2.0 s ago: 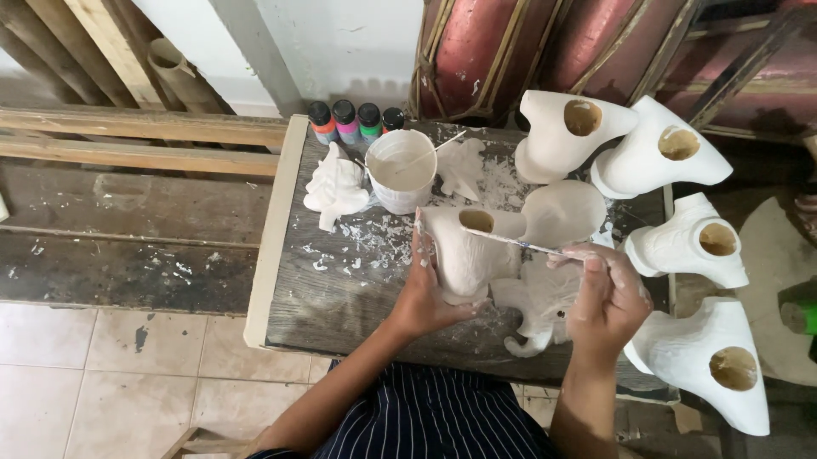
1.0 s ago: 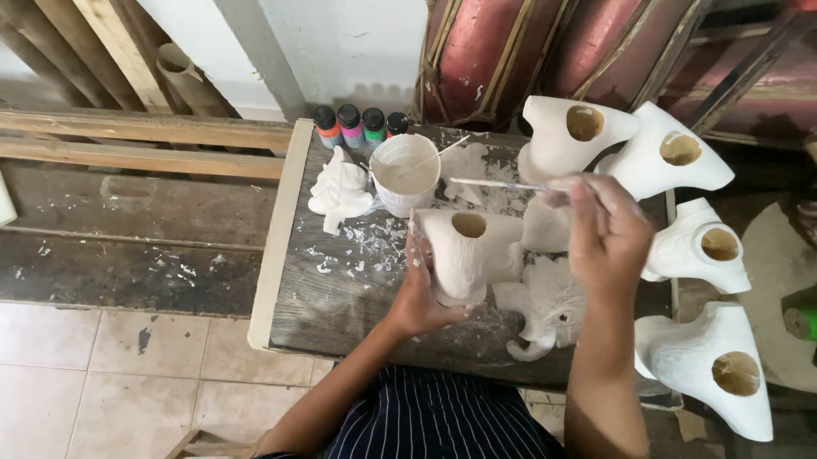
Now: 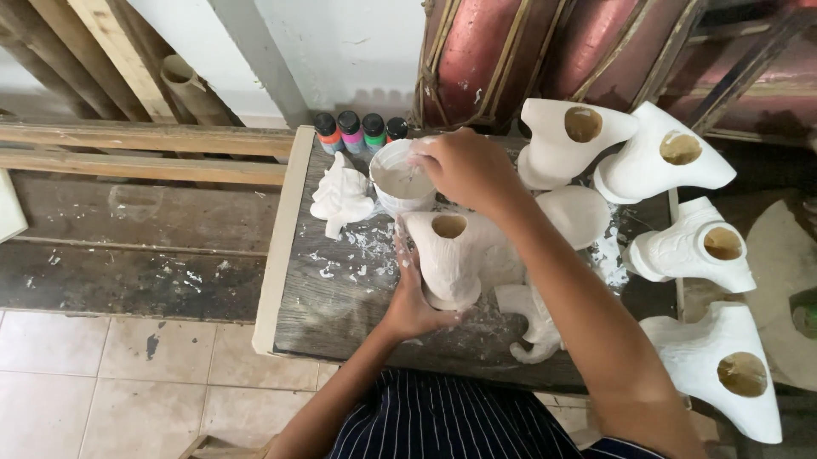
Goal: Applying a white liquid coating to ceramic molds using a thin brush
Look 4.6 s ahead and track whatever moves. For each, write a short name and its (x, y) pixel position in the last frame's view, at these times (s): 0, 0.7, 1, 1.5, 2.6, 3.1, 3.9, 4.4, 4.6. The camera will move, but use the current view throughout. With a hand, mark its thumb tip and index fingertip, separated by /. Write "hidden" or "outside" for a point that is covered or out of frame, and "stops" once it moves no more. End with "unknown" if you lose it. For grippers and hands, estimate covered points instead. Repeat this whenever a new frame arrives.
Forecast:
thin paintbrush: (416, 162) (546, 275) (533, 279) (535, 278) (550, 261) (547, 279) (546, 263) (554, 249) (547, 269)
left hand: (469, 320)/(396, 231) (466, 320)/(427, 238) (463, 325)/(410, 235) (477, 320)/(415, 204) (470, 324)/(414, 210) (468, 325)/(415, 218) (473, 325)/(408, 223) (472, 326)/(414, 230) (475, 325)/(433, 232)
right hand: (420, 160)/(419, 163) (627, 275)/(607, 272) (613, 276)/(597, 281) (618, 275)/(602, 284) (635, 275)/(612, 278) (633, 275)/(613, 284) (627, 269)/(604, 265) (635, 259)/(611, 258) (630, 260)/(608, 262)

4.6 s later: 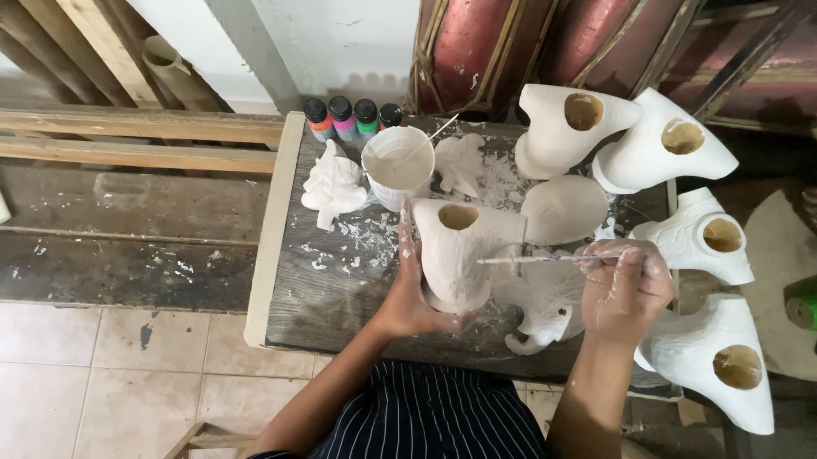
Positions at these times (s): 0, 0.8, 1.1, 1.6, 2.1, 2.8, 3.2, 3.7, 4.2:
thin paintbrush: (546, 259) (548, 258) (547, 253) (540, 268) (532, 275) (535, 280) (532, 281) (527, 267) (532, 262)
left hand: (472, 316)/(429, 221) (475, 319)/(398, 221) (476, 319)/(407, 216) (479, 315)/(401, 211) (477, 315)/(403, 214) (481, 319)/(396, 214) (484, 312)/(393, 219) (490, 308)/(414, 219) (484, 310)/(401, 215)
right hand: (632, 250)/(608, 252) (637, 249)/(612, 251) (642, 247)/(614, 249) (629, 256)/(602, 261) (615, 269)/(595, 265) (615, 277)/(596, 271) (607, 278)/(596, 265) (611, 273)/(586, 273) (618, 264)/(596, 268)

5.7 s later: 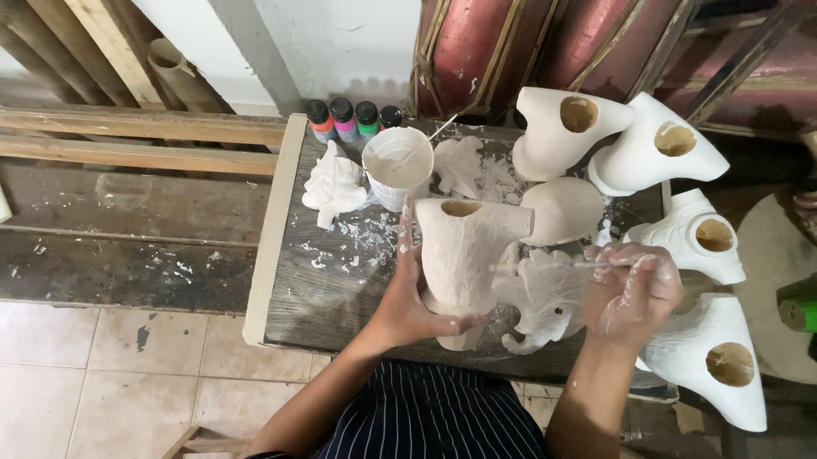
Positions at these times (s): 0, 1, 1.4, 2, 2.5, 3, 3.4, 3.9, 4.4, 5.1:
white torso-shaped ceramic mold: (463, 251) (457, 248) (458, 246) (462, 251) (451, 249) (443, 244) (446, 244) (456, 245) stops
thin paintbrush: (559, 265) (549, 262) (550, 230) (558, 239) (466, 151) (387, 158) (388, 161) (517, 196) (508, 253) (508, 273)
left hand: (474, 323)/(423, 230) (478, 318)/(398, 209) (480, 313)/(395, 208) (478, 318)/(403, 214) (469, 303)/(406, 220) (465, 299)/(391, 214) (468, 298)/(394, 209) (473, 296)/(405, 213) (475, 300)/(429, 226) (478, 301)/(422, 218)
right hand: (646, 259)/(623, 264) (629, 241)/(604, 255) (636, 233)/(611, 238) (648, 241)/(618, 247) (510, 144)/(509, 153) (380, 170)/(386, 168) (379, 161)/(393, 166) (583, 184)/(570, 191) (567, 247)/(556, 248) (565, 273)/(550, 266)

